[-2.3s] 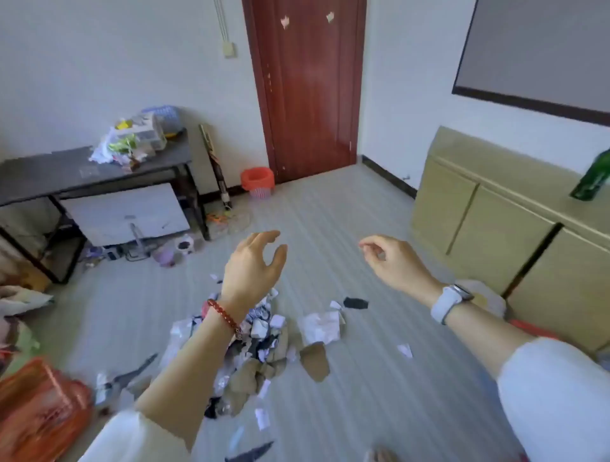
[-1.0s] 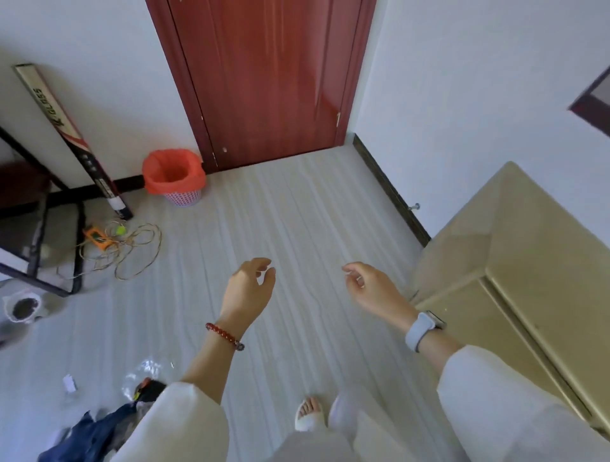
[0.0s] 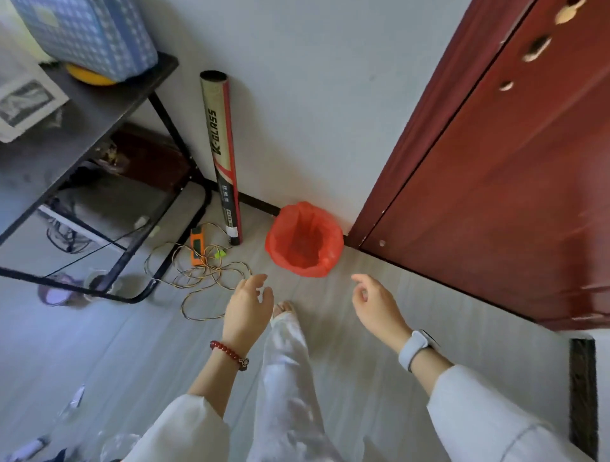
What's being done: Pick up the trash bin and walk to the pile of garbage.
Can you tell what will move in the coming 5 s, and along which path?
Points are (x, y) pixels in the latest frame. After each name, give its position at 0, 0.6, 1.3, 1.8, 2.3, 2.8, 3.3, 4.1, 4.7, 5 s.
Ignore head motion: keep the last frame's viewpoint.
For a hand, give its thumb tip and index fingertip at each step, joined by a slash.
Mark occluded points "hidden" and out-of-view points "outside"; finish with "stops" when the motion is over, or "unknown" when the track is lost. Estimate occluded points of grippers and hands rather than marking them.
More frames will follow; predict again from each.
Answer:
trash bin with red liner: (304, 240) (307, 241) (276, 258) (183, 356) outside outside outside hidden outside outside
left hand: (267, 287)/(264, 276) (279, 227)/(270, 214) (223, 262)/(215, 261) outside outside unknown
right hand: (356, 290)/(350, 277) (329, 240)/(330, 231) (290, 217)/(281, 205) (154, 294)/(130, 291) outside outside unknown

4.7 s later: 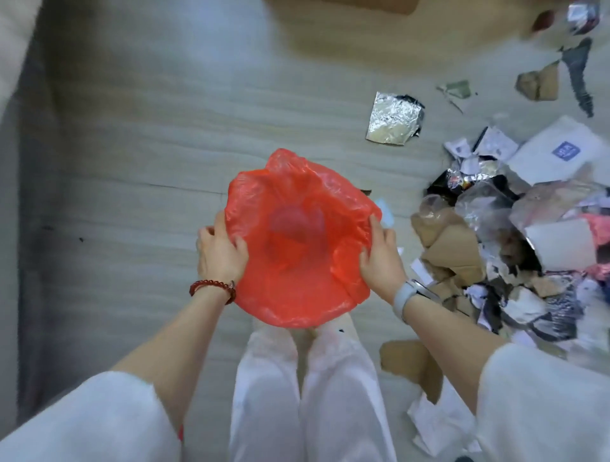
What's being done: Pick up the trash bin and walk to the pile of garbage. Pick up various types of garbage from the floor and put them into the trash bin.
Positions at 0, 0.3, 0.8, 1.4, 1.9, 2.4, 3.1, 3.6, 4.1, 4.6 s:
trash bin with red liner: (299, 240) (291, 237) (282, 232) (282, 232) (282, 232) (282, 232) (282, 232) (282, 232) (294, 226) (383, 195)
black triangular bubble wrap scrap: (353, 210) (353, 210) (353, 210) (353, 210) (382, 246) (390, 260) (394, 281) (425, 177) (371, 226) (371, 226)
white printed paper label: (389, 255) (389, 255) (389, 255) (389, 255) (374, 280) (374, 277) (382, 280) (412, 220) hidden hidden
small white paper slip: (421, 271) (421, 271) (421, 271) (421, 271) (410, 280) (410, 283) (416, 300) hidden hidden hidden
left hand: (236, 236)/(222, 209) (238, 230)/(221, 202) (349, 292)/(354, 253) (395, 286)/(389, 262) (375, 280)/(380, 266) (371, 283)/(380, 269) (381, 281)/(380, 283) (400, 230)/(421, 205) (273, 230)/(245, 199) (394, 202)/(395, 173)
right hand: (366, 246)/(374, 212) (348, 246)/(361, 213) (417, 326)/(411, 308) (426, 302)/(426, 287) (410, 299)/(410, 289) (417, 295)/(413, 285) (417, 307)/(421, 291) (432, 252)/(441, 244) (362, 242)/(367, 212) (473, 227)/(484, 211)

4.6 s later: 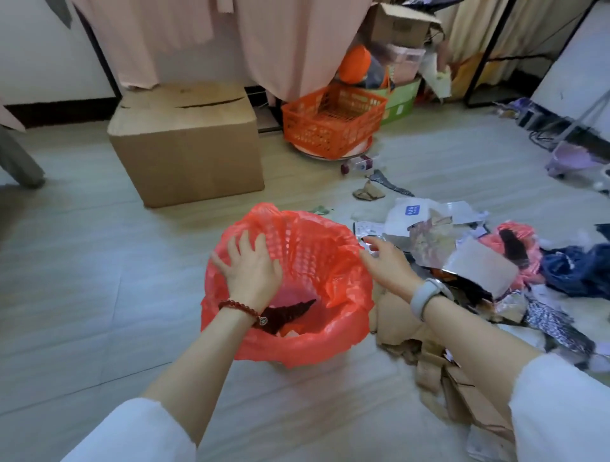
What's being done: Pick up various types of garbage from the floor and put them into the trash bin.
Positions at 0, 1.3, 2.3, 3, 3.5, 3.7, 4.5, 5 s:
bunch of dark wrappers and paper scraps: hidden (543, 369) (482, 342) (448, 192) (306, 249) (305, 300) stops
blue BOSIE tag: hidden hidden (449, 345) (452, 332) stops
left hand: (277, 257)/(265, 234) (486, 373)/(487, 318) (433, 336)/(455, 329) (348, 199)/(355, 188) (277, 283)/(275, 250) (256, 262)/(251, 242) (329, 253)/(329, 240) (430, 361)/(437, 349)
right hand: (362, 248)/(364, 236) (573, 386)/(551, 355) (505, 379)/(502, 356) (442, 198)/(448, 189) (309, 275)/(315, 228) (314, 282)/(311, 235) (371, 241)/(358, 233) (488, 433)/(468, 390)

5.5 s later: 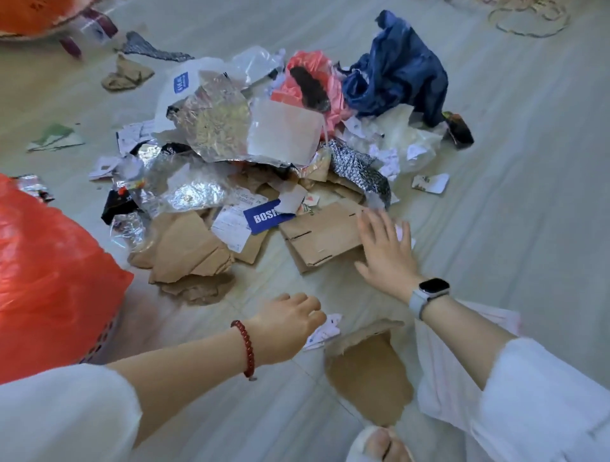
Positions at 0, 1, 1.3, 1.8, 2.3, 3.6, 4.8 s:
white foam square: (404, 236) (391, 306) (389, 301) (337, 181) outside hidden hidden
crumpled printed paper scrap: (324, 331) (319, 301) (320, 304) (258, 155) hidden hidden hidden
white plastic bag with pink print: (457, 367) (457, 367) (457, 367) (457, 367) hidden (495, 398) outside
dark gray oblong scrap: hidden hidden (572, 414) hidden hidden (562, 423) outside
left hand: (288, 344)/(309, 328) (299, 313)/(314, 305) (296, 314)/(314, 306) (253, 159)/(264, 146) outside outside/(497, 374) outside
right hand: (356, 258)/(364, 210) (378, 323)/(396, 281) (382, 316)/(398, 284) (310, 208)/(339, 151) outside (547, 438)/(573, 416) outside

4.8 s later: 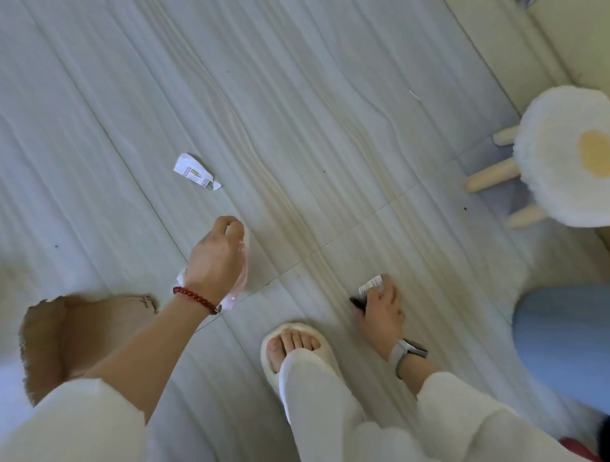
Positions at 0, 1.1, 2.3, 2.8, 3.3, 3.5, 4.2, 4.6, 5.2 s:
white plastic bag with pink print: (229, 281) (65, 243) outside stops
dark gray oblong scrap: (358, 303) (145, 150) hidden hidden hidden hidden hidden hidden hidden
small white paper scrap: (372, 285) (101, 143) hidden hidden hidden hidden hidden hidden hidden
left hand: (227, 251)/(235, 246) (22, 201)/(26, 189) unknown
right hand: (358, 304)/(370, 297) (130, 150)/(124, 136) unknown

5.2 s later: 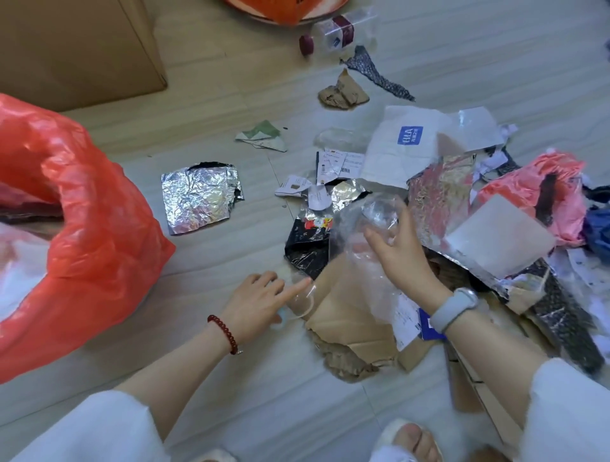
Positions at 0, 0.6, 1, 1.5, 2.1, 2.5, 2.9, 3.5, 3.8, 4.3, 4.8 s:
light blue plastic strip: (278, 321) (260, 325) (260, 322) (266, 324) (262, 319) (258, 316) (216, 202) outside hidden hidden hidden
small clear plastic wrapper: (297, 298) (262, 302) (262, 303) (267, 309) (261, 309) (254, 307) (216, 193) hidden hidden hidden hidden
clear plastic bag: (370, 243) (349, 244) (332, 240) (348, 275) (340, 266) (341, 273) (318, 184) (6, 169) (76, 232) (29, 259) (29, 259)
black and silver snack wrapper: (311, 238) (311, 238) (311, 238) (311, 238) (311, 238) (311, 238) (311, 238) (311, 238) (311, 238) (311, 238) (324, 224)
left hand: (270, 334)/(299, 281) (240, 365)/(265, 310) (256, 328)/(264, 303) (255, 323)/(279, 280) (248, 310)/(256, 292) (240, 314)/(256, 292) (214, 223)/(221, 165) outside outside outside (310, 240)/(300, 210)
right hand: (366, 228)/(389, 192) (357, 235)/(354, 203) (345, 265)/(332, 234) (345, 304)/(333, 273) (331, 278)/(330, 280) (350, 285)/(332, 264) (299, 190)/(302, 189) outside (35, 300)/(16, 286) (106, 106)/(87, 107) (351, 239)/(335, 204)

